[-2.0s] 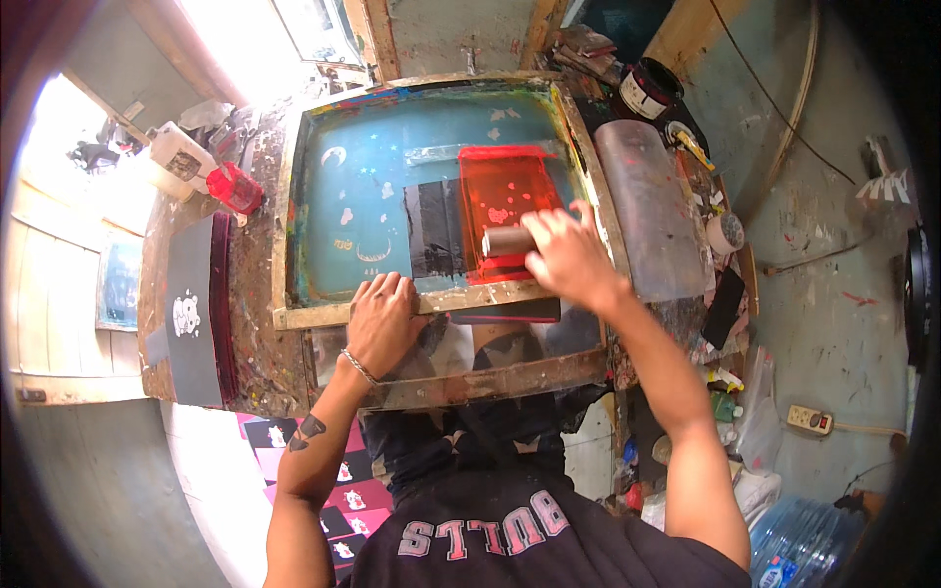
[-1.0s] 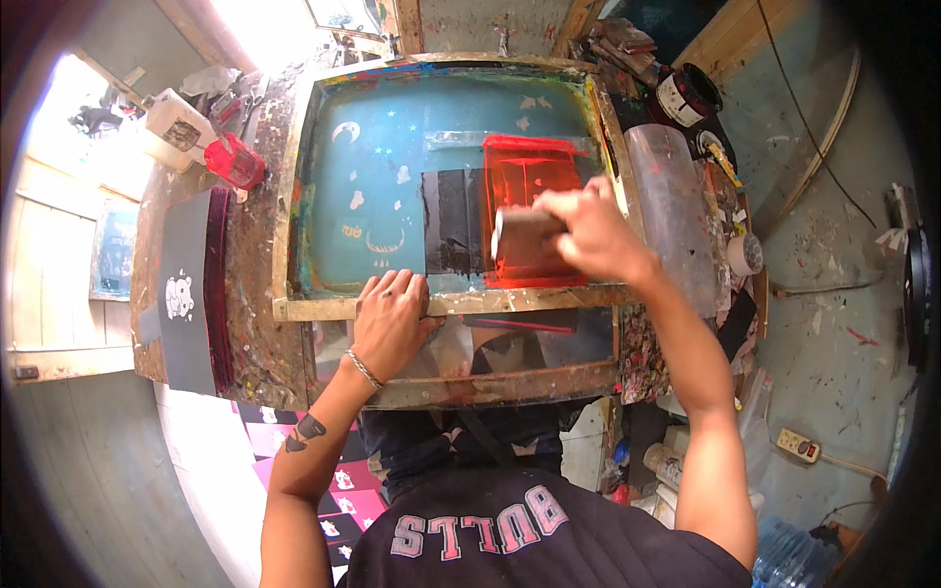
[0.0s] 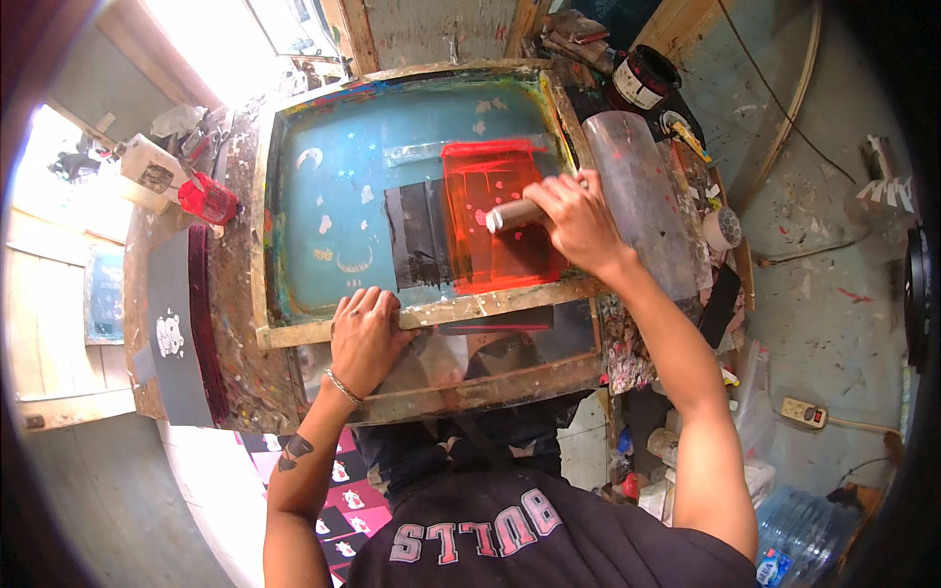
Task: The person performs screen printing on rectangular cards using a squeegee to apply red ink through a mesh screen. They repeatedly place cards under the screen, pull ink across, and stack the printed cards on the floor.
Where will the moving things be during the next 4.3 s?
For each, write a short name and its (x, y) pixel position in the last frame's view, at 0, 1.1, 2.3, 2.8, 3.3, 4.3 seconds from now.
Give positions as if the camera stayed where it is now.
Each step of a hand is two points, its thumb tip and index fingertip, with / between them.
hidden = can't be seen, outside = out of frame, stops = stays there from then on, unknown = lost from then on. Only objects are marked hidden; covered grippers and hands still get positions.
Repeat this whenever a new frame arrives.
wooden screen printing frame: (421, 196) (426, 195) (393, 59) (421, 22) (435, 6) (429, 1)
wooden squeegee: (529, 213) (492, 152) hidden hidden hidden hidden
dark gray card with hamster print: (500, 322) (500, 322) (457, 256) (373, 391) (337, 489) (333, 459)
left hand: (409, 332)/(395, 308) (411, 334)/(397, 308) (430, 367)/(419, 327) (349, 454)/(353, 445) (351, 518)/(353, 520) (373, 440)/(380, 437)
right hand: (548, 211)/(529, 192) (517, 155)/(494, 141) outside unknown

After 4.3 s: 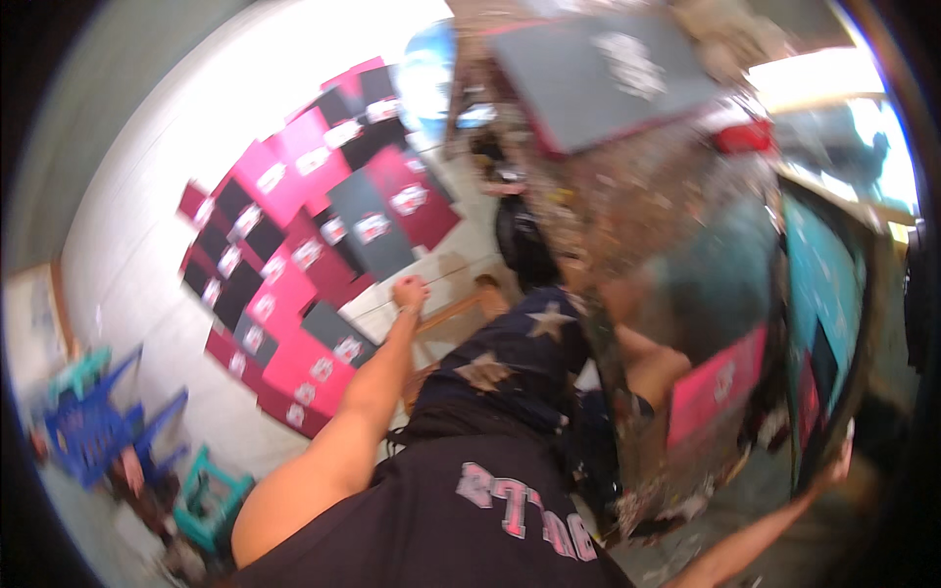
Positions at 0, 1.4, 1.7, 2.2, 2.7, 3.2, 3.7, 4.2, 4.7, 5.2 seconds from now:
wooden screen printing frame: (828, 316) (843, 381) (844, 379) (841, 376) (842, 384) (842, 387) (841, 385) (842, 382) (842, 377) (842, 373)
pink card with hamster print: (719, 385) (702, 372) stops
left hand: (417, 270)/(421, 275) (658, 371)/(698, 349) (658, 370)/(698, 348) (655, 375)/(696, 349) stops
right hand: (841, 451)/(844, 429) (869, 425)/(849, 442) (870, 420)/(846, 446) (870, 419)/(848, 438) (863, 432)/(844, 442) (864, 431)/(845, 442) (862, 434)/(846, 439) (864, 429)/(847, 437) stops

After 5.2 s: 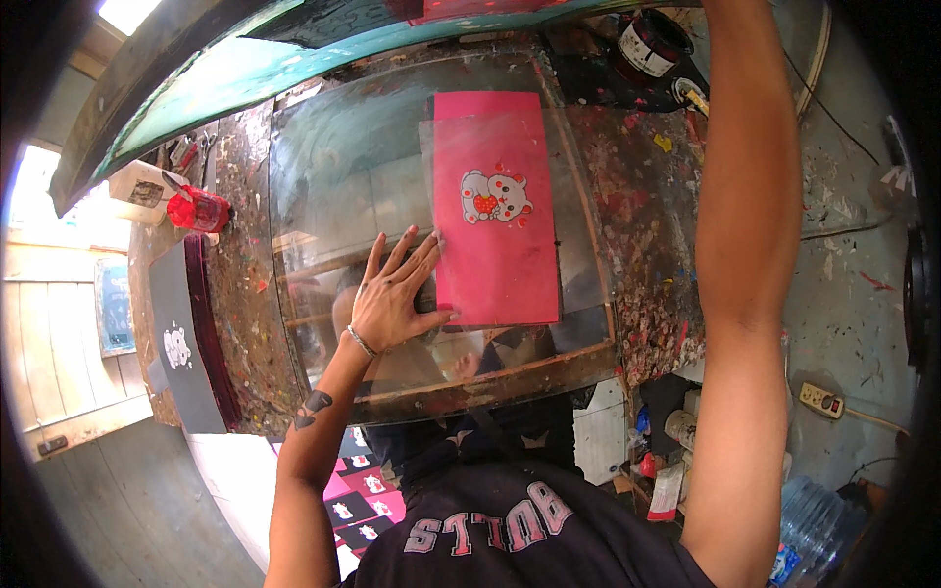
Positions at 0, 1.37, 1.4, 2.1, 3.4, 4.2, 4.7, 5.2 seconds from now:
wooden screen printing frame: (301, 41) (412, 190) (411, 192) (413, 183) (336, 63) outside outside (417, 4)
wooden squeegee: hidden (515, 252) (514, 244) (488, 130) hidden hidden hidden hidden
pink card with hamster print: (496, 204) (499, 319) (499, 319) (499, 319) (467, 230) (372, 443) (341, 478) (375, 474)
left hand: (453, 316)/(437, 240) (429, 324)/(400, 304) (429, 326)/(402, 306) (432, 328)/(408, 306) (457, 354)/(449, 309) (335, 497)/(335, 491) (370, 501)/(368, 503) (425, 461)/(424, 464)
right hand: outside (521, 271)/(520, 236) (521, 258)/(516, 224) (511, 123)/(483, 112) outside unknown

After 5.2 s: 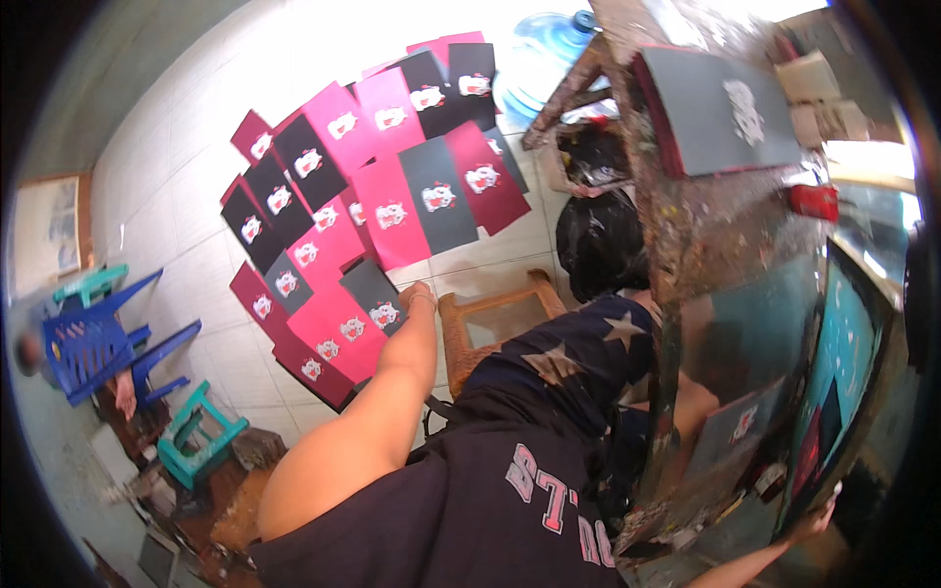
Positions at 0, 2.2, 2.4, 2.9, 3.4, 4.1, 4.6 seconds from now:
wooden screen printing frame: (835, 375) hidden (857, 437) (857, 439) (849, 441) (771, 379) (767, 374)
wooden squeegee: hidden hidden hidden hidden hidden (734, 435) (776, 408)
dark gray card with hamster print: (740, 425) (737, 415) (737, 415) (735, 412) (704, 449) stops
clear plastic sheet: (731, 413) (731, 413) (731, 413) (731, 413) (739, 485) (752, 527) (752, 527)
left hand: (422, 279)/(415, 276) (690, 397)/(736, 383) (691, 397)/(736, 383) (691, 400)/(736, 382) (755, 498)/(761, 474) (702, 383)/(723, 368) (695, 383)/(718, 370)

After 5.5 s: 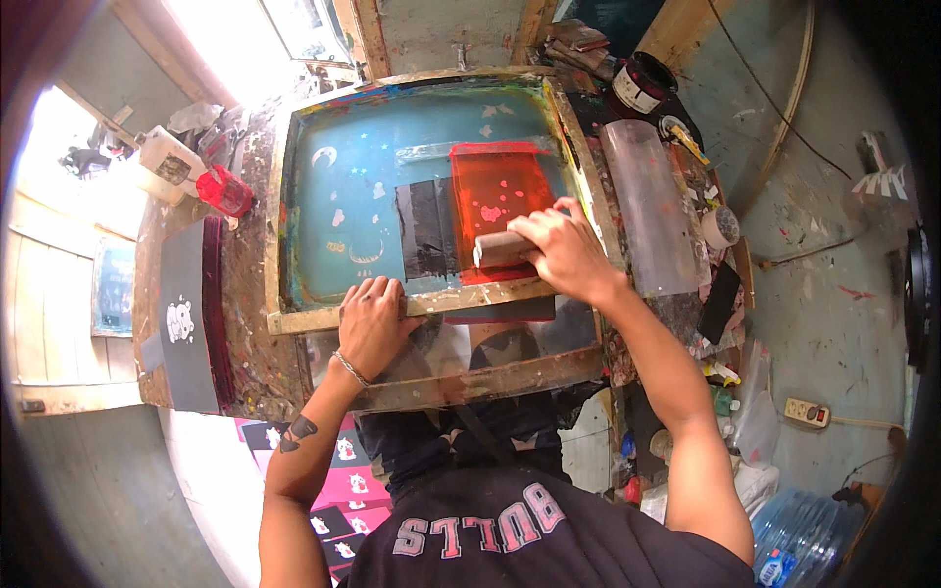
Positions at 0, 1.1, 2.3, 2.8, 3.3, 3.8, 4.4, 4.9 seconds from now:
wooden screen printing frame: (431, 194) (428, 194) (402, 60) (461, 31) (455, 14) (452, 4) (464, 20) (405, 37)
wooden squeegee: (518, 247) (493, 166) hidden hidden hidden hidden hidden hidden
dark gray card with hamster print: (500, 312) (500, 312) (472, 246) (399, 356) (343, 488) (350, 522) (361, 510) (361, 510)
left hand: (417, 322)/(398, 297) (416, 326)/(398, 303) (452, 349)/(445, 308) (345, 432)/(350, 436) (353, 528)/(352, 525) (380, 529)/(383, 529) (330, 451)/(327, 448) (459, 294)/(453, 231)
right hand: (537, 247)/(517, 227) (517, 168)/(496, 154) outside outside unknown

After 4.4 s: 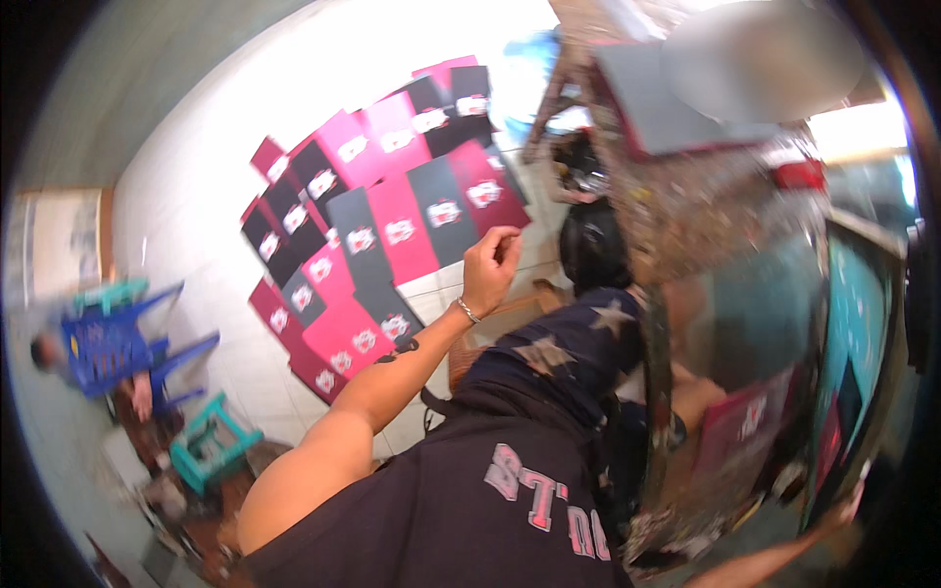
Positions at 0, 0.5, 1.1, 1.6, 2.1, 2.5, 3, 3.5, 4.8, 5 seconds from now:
wooden screen printing frame: (853, 360) (870, 401) (872, 410) (873, 411) (874, 411) (874, 415) (875, 405) (873, 404) (845, 429) (861, 426)
maroon card with hamster print: (747, 417) (747, 417) (748, 409) (748, 410) (746, 408) (745, 408) (744, 407) (745, 408) (766, 433) (766, 433)
clear plastic sheet: (750, 426) (750, 426) (750, 426) (750, 426) (750, 426) (750, 426) (750, 426) (750, 426) (750, 426) (751, 460)
left hand: (514, 246)/(513, 240) (709, 389)/(747, 376) (702, 384)/(744, 369) (696, 389)/(744, 368) (692, 389)/(742, 368) (688, 390)/(743, 370) (691, 392)/(740, 368) (701, 393)/(744, 371) (745, 463)/(761, 444) (736, 491)/(739, 465)

